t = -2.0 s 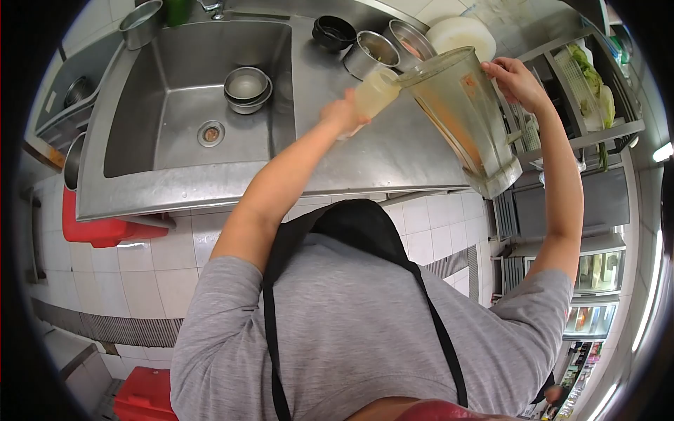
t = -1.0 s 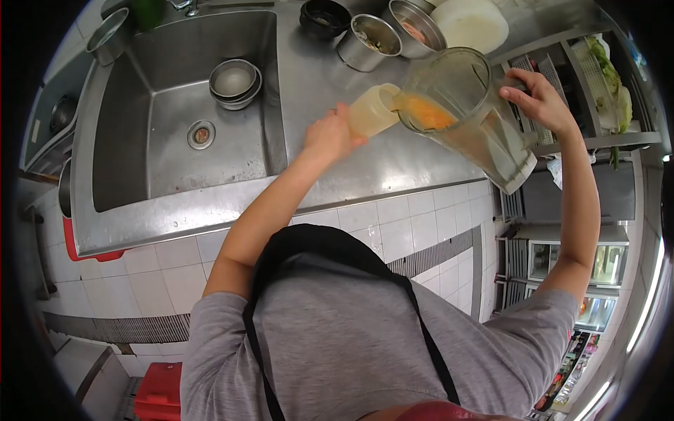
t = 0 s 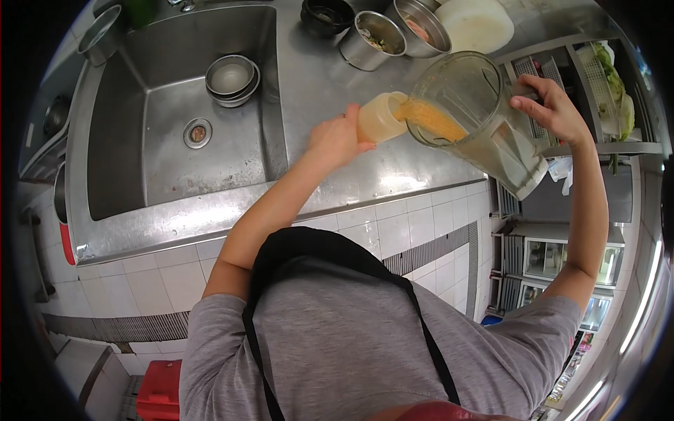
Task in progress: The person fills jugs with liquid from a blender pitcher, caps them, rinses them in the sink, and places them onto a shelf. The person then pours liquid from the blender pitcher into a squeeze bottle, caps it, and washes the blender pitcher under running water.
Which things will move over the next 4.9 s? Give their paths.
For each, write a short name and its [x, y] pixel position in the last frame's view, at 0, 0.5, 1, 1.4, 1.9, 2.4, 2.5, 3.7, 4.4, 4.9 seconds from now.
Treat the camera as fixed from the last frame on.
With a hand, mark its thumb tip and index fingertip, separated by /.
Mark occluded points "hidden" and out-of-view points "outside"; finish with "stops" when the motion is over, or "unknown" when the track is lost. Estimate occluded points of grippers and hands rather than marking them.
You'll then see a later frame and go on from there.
clear blender pitcher: [479, 123] [484, 114] [485, 99] [466, 117] [459, 166] [459, 136] [451, 123] [446, 117] stops
translucent squeeze bottle: [379, 119] [379, 118] [380, 119] [374, 121] [397, 135] [397, 135] [398, 136] [377, 145] [222, 54] [159, 21]
squeeze bottle nozzle cap: hidden hidden hidden hidden [416, 97] [404, 104] [399, 107] [394, 123] [233, 35] outside
left hand: [371, 144]/[353, 114] [370, 143]/[353, 114] [372, 143]/[353, 113] [355, 137]/[338, 107] [437, 101]/[427, 87] [416, 129]/[423, 82] [411, 139]/[406, 73] [386, 149]/[388, 106] [229, 67]/[212, 32] [132, 32]/[159, 23]
right hand: [512, 96]/[520, 93] [499, 80]/[514, 74] [481, 60]/[494, 45] [518, 130]/[522, 118] [500, 193]/[504, 182] [502, 165]/[492, 165] [493, 146]/[480, 152] [403, 127]/[394, 100] [189, 44]/[228, 15] outside

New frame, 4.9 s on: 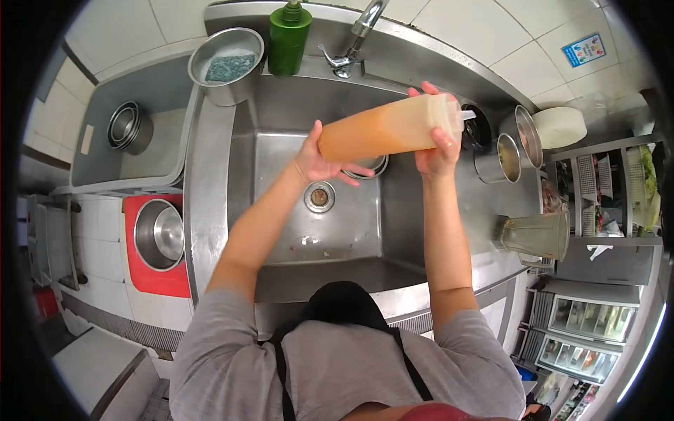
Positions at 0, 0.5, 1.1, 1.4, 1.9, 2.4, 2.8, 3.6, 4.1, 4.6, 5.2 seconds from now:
clear blender pitcher: [534, 236] [534, 236] [534, 236] [534, 236] [534, 236] [534, 236] [534, 236] [412, 188] [310, 172] [309, 174] [304, 162]
translucent squeeze bottle: [381, 131] [377, 109] [318, 110] [322, 102] [363, 128] [503, 219] stops
squeeze bottle nozzle cap: [452, 117] [438, 105] [339, 85] [326, 80] [419, 141] [531, 219] stops
left hand: [326, 114]/[360, 116] [343, 55]/[330, 38] [331, 65]/[342, 73] [309, 66]/[321, 69] [331, 102]/[338, 112] [337, 56]/[340, 60] [333, 50]/[334, 64] [364, 93]/[354, 112] [331, 133]/[326, 136] [297, 155]/[301, 146] [296, 131]/[291, 121]
right hand: [437, 125]/[440, 86] [411, 98]/[430, 85] [315, 94]/[340, 69] [307, 102]/[325, 61] [403, 161]/[423, 119] [528, 215]/[541, 217] [561, 258]/[550, 256] [451, 218]/[447, 219] [300, 204]/[306, 210] [308, 112]/[302, 119] [298, 107]/[295, 114]

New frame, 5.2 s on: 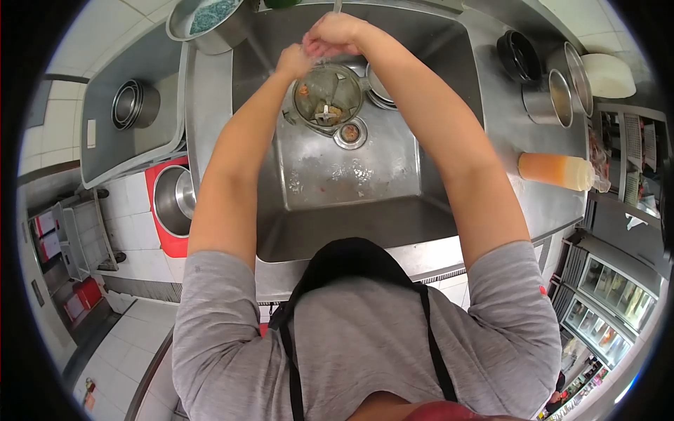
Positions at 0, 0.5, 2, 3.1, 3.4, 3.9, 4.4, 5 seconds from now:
clear blender pitcher: [327, 97] [330, 95] [331, 100] [401, 151] [364, 128] [326, 85] [318, 84] [330, 85]
left hand: [311, 64]/[305, 55] [313, 67]/[319, 60] [321, 65]/[331, 58] [367, 40]/[354, 52] [350, 12]/[344, 24] [363, 21]/[346, 35] [413, 74]/[408, 67] [306, 79]/[301, 75]
right hand: [303, 36]/[301, 44] [309, 42]/[312, 43] [336, 81]/[335, 56] [355, 135]/[355, 128] [339, 99]/[360, 102] [331, 121]/[336, 124] [298, 43]/[298, 48] [329, 132]/[338, 127]

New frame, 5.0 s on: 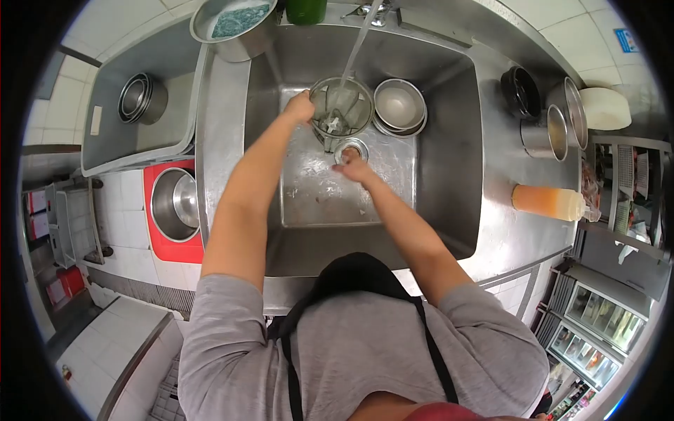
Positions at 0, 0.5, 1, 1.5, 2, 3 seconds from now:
clear blender pitcher: [340, 107] [363, 131] [373, 95] [341, 97] [429, 65] [545, 257]
left hand: [317, 99]/[312, 94] [361, 61]/[372, 79] [345, 71]/[337, 61] [321, 99]/[341, 94] [347, 59]/[352, 61] [526, 92]/[507, 87]
right hand: [334, 153]/[342, 149] [399, 78]/[384, 92] [390, 45]/[373, 74] [301, 47]/[322, 40] [360, 54]/[367, 39] [566, 303]/[563, 291]

